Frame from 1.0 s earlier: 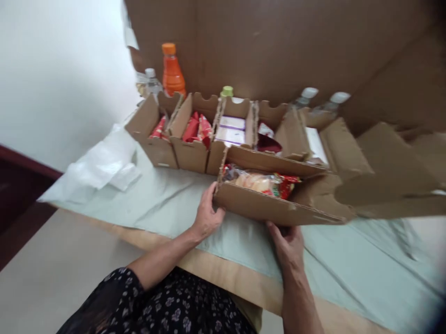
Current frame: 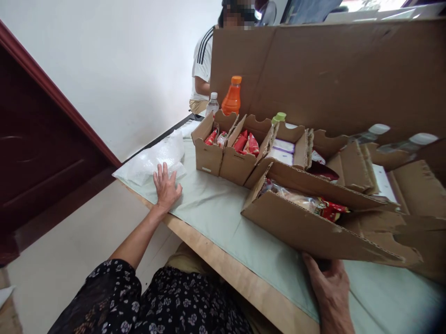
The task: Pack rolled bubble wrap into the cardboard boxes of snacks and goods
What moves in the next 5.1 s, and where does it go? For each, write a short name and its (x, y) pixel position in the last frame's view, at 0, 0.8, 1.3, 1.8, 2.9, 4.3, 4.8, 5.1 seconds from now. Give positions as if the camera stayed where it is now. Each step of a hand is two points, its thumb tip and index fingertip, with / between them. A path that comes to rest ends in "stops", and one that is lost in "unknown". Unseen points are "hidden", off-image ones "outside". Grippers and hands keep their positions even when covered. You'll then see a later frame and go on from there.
large bubble wrap sheet: (162, 158) (171, 164) (171, 164) (173, 163) (178, 170) (181, 165) (178, 162) (177, 151)
left hand: (177, 185)/(176, 173) (191, 192)/(193, 181) (186, 185)/(186, 177) (185, 179)/(185, 171) (180, 182)/(183, 180) (184, 167)/(183, 170) (181, 144)/(178, 138) (179, 123)/(178, 121)

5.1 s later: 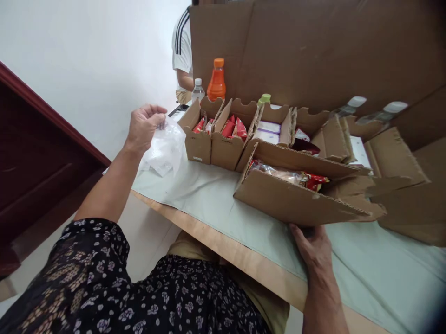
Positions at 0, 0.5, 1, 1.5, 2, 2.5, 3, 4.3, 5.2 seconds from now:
large bubble wrap sheet: (167, 144) (175, 137) (208, 211) (241, 227) (251, 241) (250, 249) (248, 239) (267, 263) (259, 252)
left hand: (163, 113)/(161, 110) (165, 104)/(163, 102) (219, 189)/(222, 184) (262, 246)/(264, 213) (241, 231)/(250, 214) (237, 232)/(232, 238) (242, 227)/(249, 217) (252, 223)/(256, 226) (248, 224)/(250, 227)
right hand: (291, 223)/(300, 223) (291, 223)/(301, 221) (288, 270)/(301, 250) (291, 253)/(285, 246) (327, 280)/(331, 262) (315, 272)/(309, 263) (286, 280)/(302, 249) (393, 198)/(409, 177) (314, 260)/(309, 255)

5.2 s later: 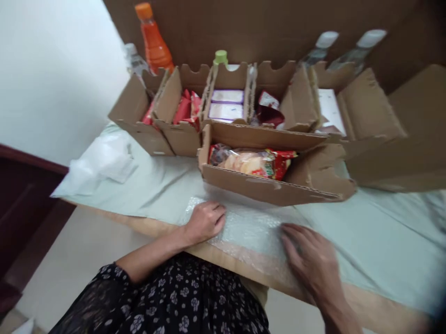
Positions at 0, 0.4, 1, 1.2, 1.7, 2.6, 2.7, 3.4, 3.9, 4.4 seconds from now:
large bubble wrap sheet: (240, 234) (246, 228) (191, 216) (164, 186) (154, 185) stops
small bubble wrap piece: hidden hidden hidden hidden hidden (143, 176) (199, 208) (217, 230) (216, 230) (223, 237)
left hand: (222, 214)/(225, 215) (203, 200)/(201, 185) (141, 181)/(143, 180) (118, 154)/(119, 152) unknown

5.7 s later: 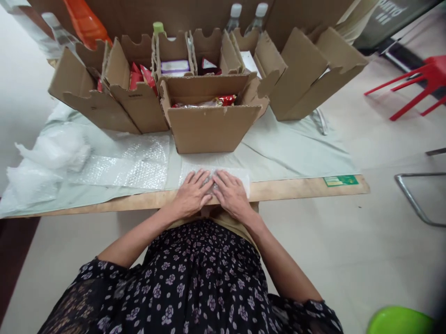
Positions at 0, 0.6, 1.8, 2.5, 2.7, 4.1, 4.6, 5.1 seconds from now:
small bubble wrap piece: (215, 180) (217, 179) (225, 181) (224, 182) (224, 180) hidden hidden (232, 116)
left hand: (206, 192)/(212, 179) (193, 188)/(200, 188) (210, 194)/(212, 192) (212, 199)/(218, 197) (212, 188)/(215, 180) (212, 178)/(217, 169) (212, 177)/(219, 172) (207, 174)/(214, 167)
right hand: (221, 187)/(216, 174) (248, 197)/(239, 195) (233, 200)/(235, 188) (233, 201)/(228, 196) (232, 199)/(230, 190) unknown

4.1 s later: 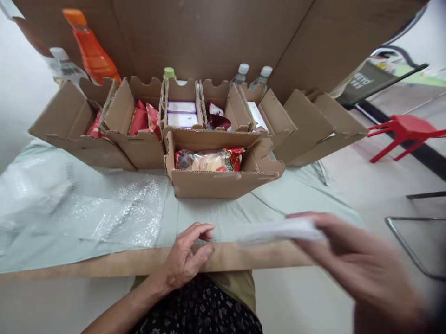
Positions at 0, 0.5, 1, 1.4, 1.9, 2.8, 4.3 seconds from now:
cardboard box with rice cracker bag: (217, 167) (217, 167) (217, 167) (215, 167) (248, 199) (315, 186) (287, 130)
left hand: (212, 246)/(217, 232) (210, 236)/(219, 232) (205, 233)/(213, 225) (191, 197)/(171, 170) (216, 239)/(202, 208) (277, 213)/(276, 192) (274, 134)/(278, 125)

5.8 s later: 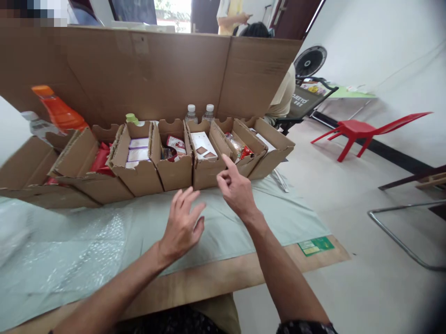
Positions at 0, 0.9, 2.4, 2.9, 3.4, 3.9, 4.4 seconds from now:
cardboard box with white carton: (208, 154) (239, 212) (172, 187) stops
large bubble wrap sheet: (77, 255) (77, 255) (137, 253) (171, 253) (174, 248) (167, 261) (129, 261)
left hand: (199, 215)/(205, 206) (195, 248)/(186, 211) (56, 303)/(68, 285) (95, 277)/(100, 263) (109, 262)/(105, 254) (89, 266)/(87, 266) (105, 248)/(112, 239)
right hand: (219, 177)/(218, 158) (253, 251)/(261, 231) (190, 273)/(191, 275) (231, 246)/(233, 251) (221, 236)/(227, 233) (207, 256)/(213, 243) (146, 307)/(150, 274)

